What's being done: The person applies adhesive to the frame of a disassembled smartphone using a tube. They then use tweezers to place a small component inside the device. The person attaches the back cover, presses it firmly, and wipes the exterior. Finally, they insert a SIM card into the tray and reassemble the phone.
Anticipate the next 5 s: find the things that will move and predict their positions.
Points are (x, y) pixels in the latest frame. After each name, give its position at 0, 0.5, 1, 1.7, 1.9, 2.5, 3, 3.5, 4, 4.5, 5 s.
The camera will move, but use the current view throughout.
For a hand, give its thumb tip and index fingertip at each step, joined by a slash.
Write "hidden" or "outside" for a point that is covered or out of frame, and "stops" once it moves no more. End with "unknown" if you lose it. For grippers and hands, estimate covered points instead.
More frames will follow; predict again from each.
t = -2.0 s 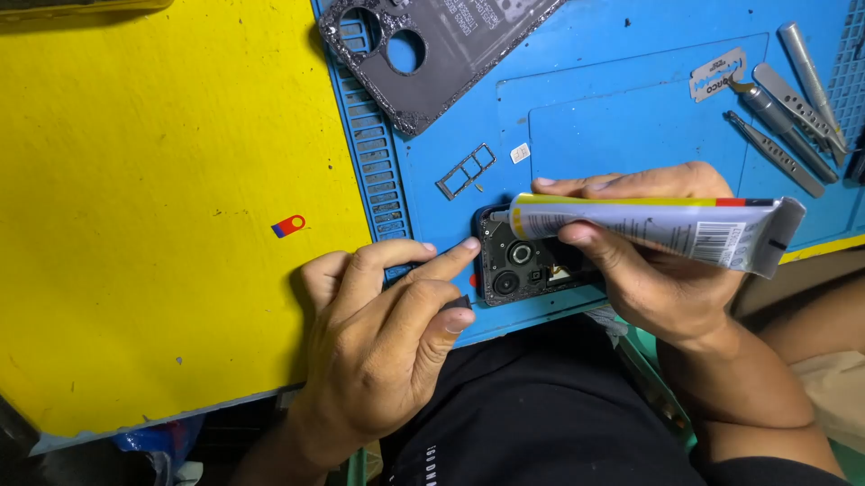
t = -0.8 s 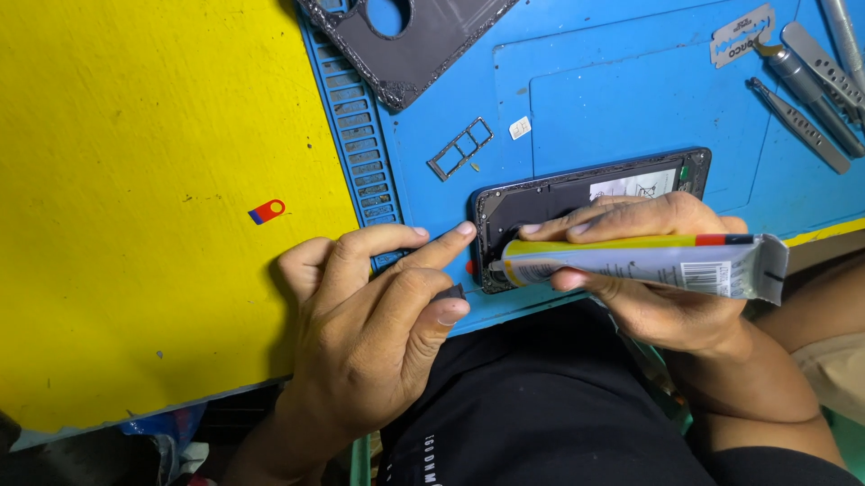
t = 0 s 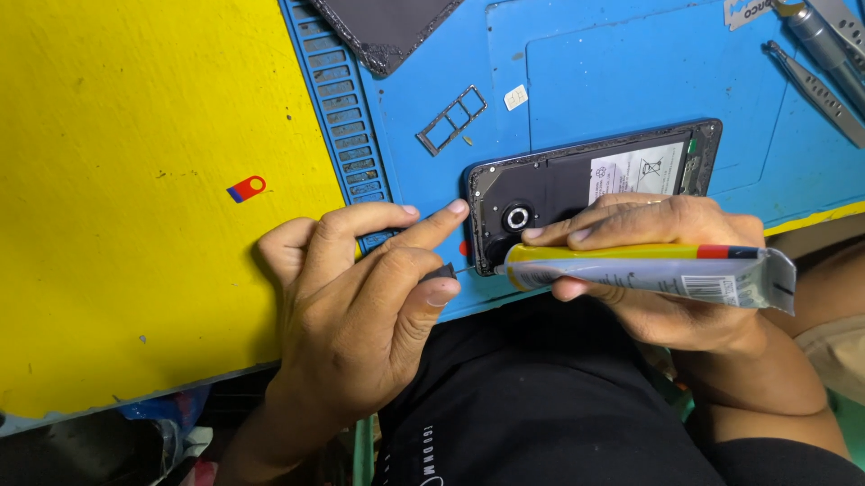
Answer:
silver and yellow adhesive tube: (643, 273) (673, 269) (715, 265) (781, 258) (797, 259) (852, 254) outside outside outside outside outside
left hand: (451, 282)/(452, 250) (449, 282)/(462, 222) (451, 278)/(459, 223) (461, 274)/(456, 242) (469, 277)/(456, 238) (471, 266)/(449, 226) (464, 254)/(448, 216) (468, 250)/(445, 209) (444, 250)/(437, 228) (455, 255)/(450, 249) (456, 257)/(452, 266)
right hand: (555, 292)/(567, 239) (587, 283)/(596, 235) (616, 279)/(639, 230) (671, 255)/(701, 225) (689, 255)/(719, 225) (749, 248)/(775, 226) (803, 218)/(814, 211) (841, 180)/(845, 167) outside (863, 97)/outside (854, 99)/outside

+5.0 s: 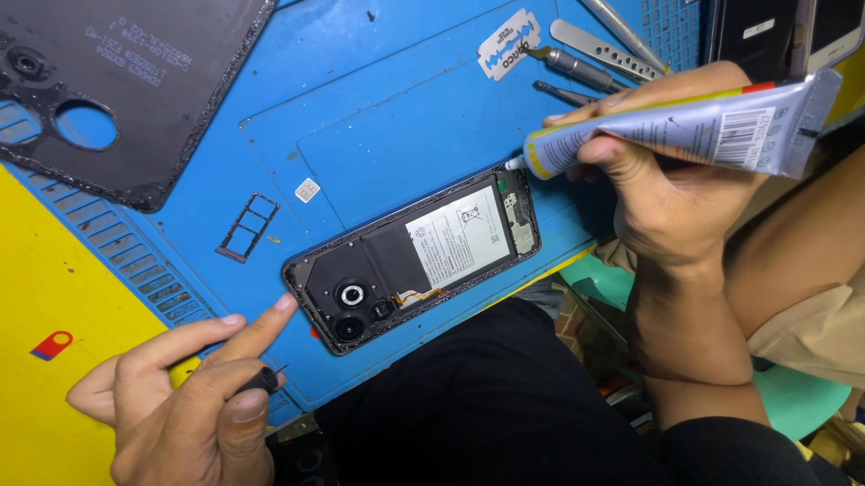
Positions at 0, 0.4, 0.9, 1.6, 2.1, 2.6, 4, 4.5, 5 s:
silver and yellow adhesive tube: (679, 131) (682, 135) (430, 177) (405, 186) (457, 168) (516, 146) (555, 146) (378, 429) (360, 362)
small black tube cap with pin: (264, 381) (265, 380) (241, 396) (240, 390) (240, 389) (247, 386) (262, 381) outside (411, 425)
left hand: (239, 373)/(281, 361) (245, 379)/(275, 376) (236, 406)/(276, 328) (236, 404)/(273, 358) (233, 406)/(273, 336) (239, 396)/(281, 329) (247, 390)/(278, 324) outside (431, 415)/(430, 371)
right hand: (582, 134)/(622, 112) (598, 151)/(622, 132) (340, 256)/(346, 175) (333, 223)/(341, 176) (366, 223)/(385, 159) (423, 188)/(442, 143) (463, 202)/(494, 139) outside/(389, 462) (480, 448)/(441, 427)

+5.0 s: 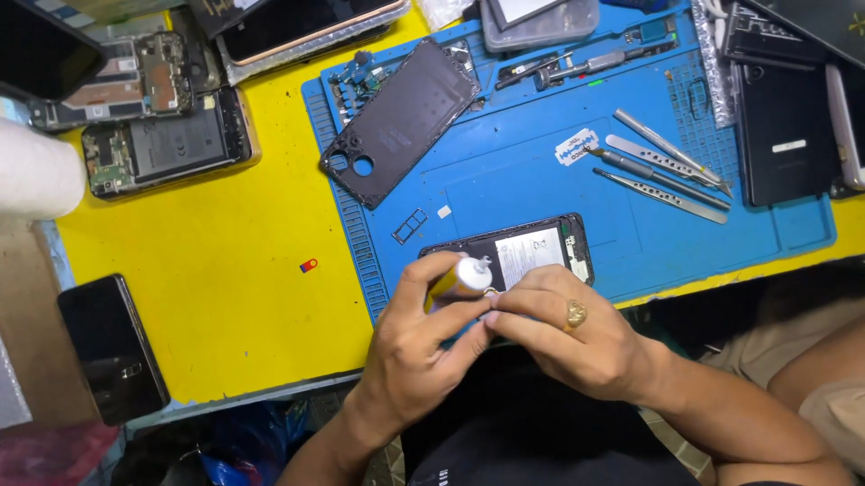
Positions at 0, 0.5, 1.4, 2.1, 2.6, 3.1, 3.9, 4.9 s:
silver and yellow adhesive tube: (459, 281) (466, 315) (489, 319) (559, 168) (512, 119) stops
small black tube cap with pin: (478, 313) (533, 296) (531, 315) (597, 171) (586, 104) stops
curved metal tweezers: (662, 161) (662, 161) (662, 161) (662, 161) (702, 167) (678, 223) (592, 224) (579, 226)
left hand: (490, 315)/(494, 293) (499, 335)/(479, 350) (519, 336)/(487, 350) (576, 189)/(542, 187) (540, 177)/(522, 173) (534, 245)/(527, 214) (535, 241)/(517, 219) (538, 243)/(520, 219)
right hand: (512, 331)/(493, 314) (537, 302)/(534, 281) (525, 331)/(534, 311) (662, 168)/(665, 160) (680, 156)/(691, 143) (684, 234)/(681, 205) (584, 224)/(591, 212) (584, 232)/(586, 222)

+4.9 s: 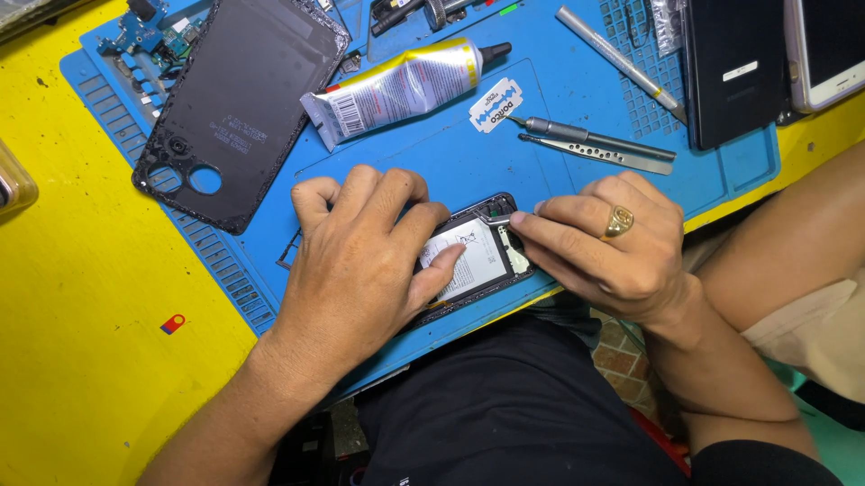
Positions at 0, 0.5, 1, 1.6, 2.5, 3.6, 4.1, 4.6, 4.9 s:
curved metal tweezers: (511, 220) (519, 223) (525, 225) (533, 219) (525, 223) (529, 220) (522, 222) (535, 227) (543, 227)
left hand: (464, 249)/(437, 224) (465, 248)/(440, 223) (469, 249)/(444, 220) (466, 252)/(441, 223) (469, 251)/(442, 222) (466, 250)/(440, 222) (466, 250)/(440, 223) (465, 248)/(439, 228) (473, 228)/(461, 209)

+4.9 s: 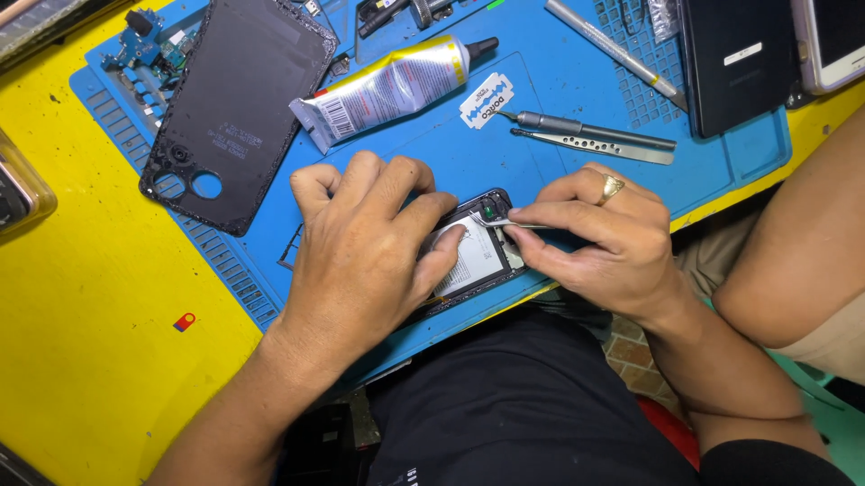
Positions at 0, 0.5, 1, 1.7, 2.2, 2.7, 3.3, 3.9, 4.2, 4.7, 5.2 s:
curved metal tweezers: (520, 224) (514, 215) (517, 218) (558, 191) (583, 116) (613, 53) (585, 62) (594, 67) stops
dark phone back cover: (239, 112) (239, 112) (239, 112) (239, 112) (236, 84) (230, 85) (235, 106) (406, 312) (423, 291) (412, 282) (407, 280)
left hand: (462, 225)/(448, 207) (467, 224)/(452, 210) (465, 204)/(452, 211) (211, 169)/(207, 180) (289, 174)/(288, 176) (297, 176)/(291, 177) (242, 198)/(142, 128) (334, 385)/(350, 373) (324, 377)/(336, 356) (318, 347)/(309, 339) (336, 343)/(320, 331)
right hand: (505, 221)/(515, 212) (501, 210)/(512, 203) (505, 216)/(517, 209) (535, 192)/(547, 186) (590, 128)/(584, 104) (630, 57)/(606, 26) (558, 55)/(542, 51) (477, 355)/(431, 298) (486, 344)/(440, 269) (471, 317)/(417, 279) (457, 319)/(400, 282)

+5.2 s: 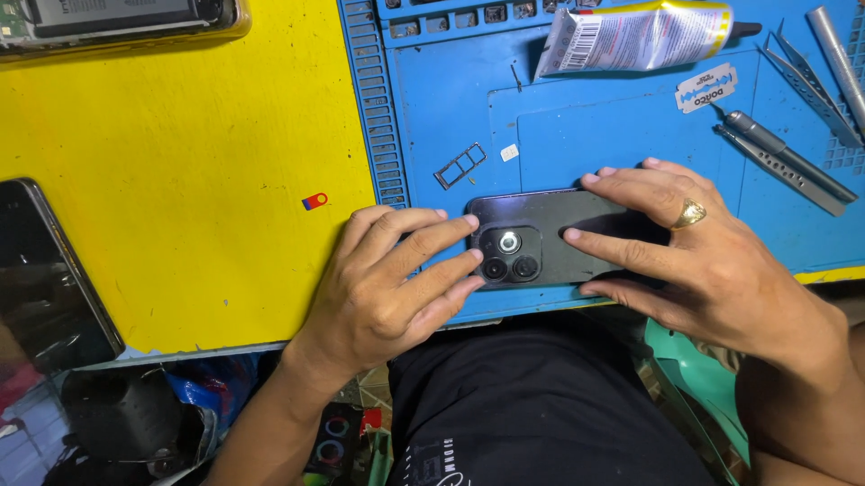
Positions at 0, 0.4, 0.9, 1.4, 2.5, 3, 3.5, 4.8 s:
dark phone back cover: (570, 236) (571, 236) (570, 235) (569, 237) (590, 228) (614, 224) (618, 224) (610, 226)
left hand: (485, 274)/(477, 255) (486, 279)/(468, 237) (483, 273)/(488, 246) (478, 270)/(495, 248) (576, 269)/(599, 259) (614, 268)/(642, 248) (605, 270)/(642, 247) (636, 264)/(647, 247)
right hand: (595, 293)/(571, 235) (595, 293)/(567, 232) (596, 293)/(565, 231) (599, 289)/(570, 231) (678, 283)/(664, 264) (706, 300)/(677, 269) (694, 268)/(670, 270) (696, 213)/(688, 184)

